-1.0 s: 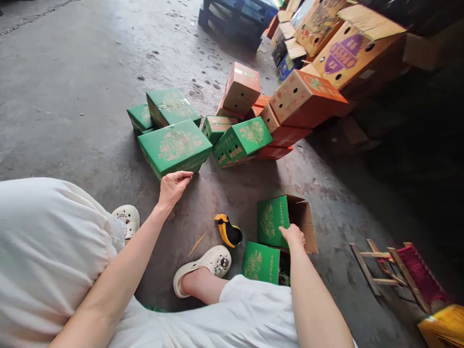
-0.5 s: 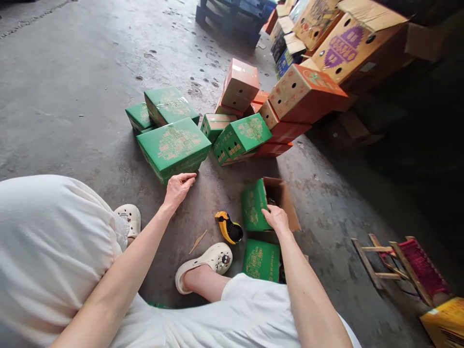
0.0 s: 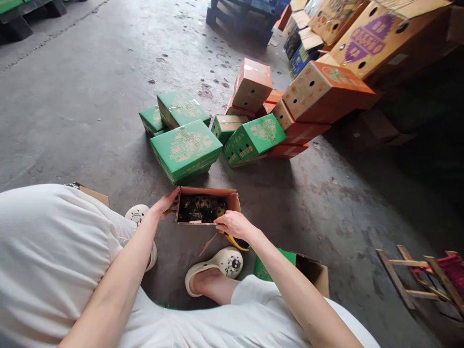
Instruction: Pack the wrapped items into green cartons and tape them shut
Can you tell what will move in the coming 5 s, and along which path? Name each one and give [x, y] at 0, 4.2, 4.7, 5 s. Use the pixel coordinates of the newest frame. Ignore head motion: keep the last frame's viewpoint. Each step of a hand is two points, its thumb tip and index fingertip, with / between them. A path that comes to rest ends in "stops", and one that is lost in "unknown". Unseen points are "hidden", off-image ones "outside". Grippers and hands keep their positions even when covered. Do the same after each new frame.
left hand: [184, 186]/[188, 195] [204, 217]/[198, 222] stops

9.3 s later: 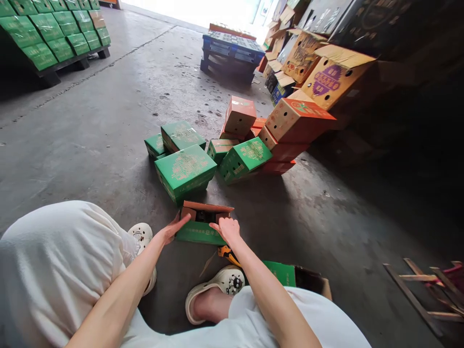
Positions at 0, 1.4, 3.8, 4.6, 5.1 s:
yellow tape dispenser: [229, 255] [229, 255] [191, 213] [193, 215] [191, 217]
left hand: [192, 218]/[185, 208] [194, 223]/[180, 205] [178, 209]/[178, 209] unknown
right hand: [212, 223]/[221, 224] [199, 232]/[200, 213] [196, 214]/[209, 218] [197, 216]/[208, 221] [196, 219]/[207, 223]

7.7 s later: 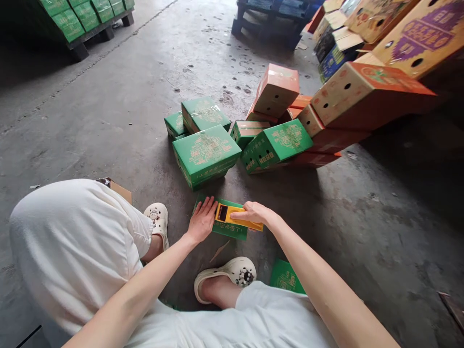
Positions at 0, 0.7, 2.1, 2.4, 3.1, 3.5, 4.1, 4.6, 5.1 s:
green cardboard carton: [221, 221] [219, 217] [219, 219] [218, 219] [219, 238] stops
yellow tape dispenser: [239, 217] [269, 228] [255, 232] [266, 230] [259, 232] [251, 249] [251, 249] [266, 246] [259, 241]
left hand: [210, 214]/[216, 200] [235, 241]/[241, 219] [226, 239]/[236, 216] [219, 237]/[231, 210] [218, 234]/[211, 217] [226, 226]/[226, 229] [212, 227]/[211, 226] [187, 222]/[190, 222] [189, 224]/[192, 223]
right hand: [231, 216]/[244, 220] [258, 227]/[272, 232] [247, 231]/[250, 228] [259, 229]/[268, 236] [261, 231]/[262, 240] [252, 247]/[254, 252] [255, 257]/[261, 257] [264, 251]/[272, 252] [257, 247]/[266, 247]

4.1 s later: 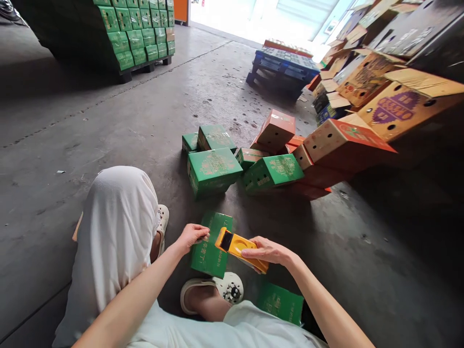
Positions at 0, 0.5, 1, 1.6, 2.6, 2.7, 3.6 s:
yellow tape dispenser: [241, 250] [255, 252] [249, 249] [248, 249] [256, 253] [254, 253] [211, 232]
left hand: [210, 230]/[208, 231] [188, 224]/[190, 225] [188, 227]/[191, 228] [195, 229]/[191, 226] [207, 229]/[203, 227] [207, 229]/[202, 227] unknown
right hand: [244, 254]/[249, 261] [252, 255]/[259, 260] [246, 253]/[255, 257] [245, 252]/[254, 257] [255, 258]/[263, 264] [251, 256]/[259, 262] [208, 234]/[215, 242]

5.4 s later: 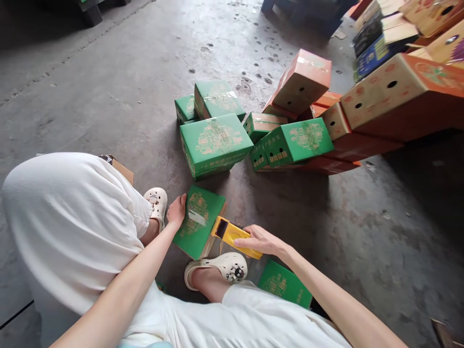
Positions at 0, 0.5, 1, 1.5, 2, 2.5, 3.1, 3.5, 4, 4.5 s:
green cardboard carton: [199, 222] [202, 225] [205, 227] [208, 230] [207, 227] [210, 229] [212, 228] [206, 225] [211, 226] [217, 230]
yellow tape dispenser: [236, 237] [227, 230] [220, 226] [223, 227] [250, 244] [258, 247] [255, 245] [226, 225] [240, 239] hidden
right hand: [232, 240]/[239, 246] [223, 236]/[232, 238] [215, 229]/[229, 233] [217, 230]/[227, 235] [246, 249]/[255, 253] [253, 253]/[260, 253] [250, 246]/[258, 255] [222, 227]/[231, 236] [239, 242]/[243, 248] unknown

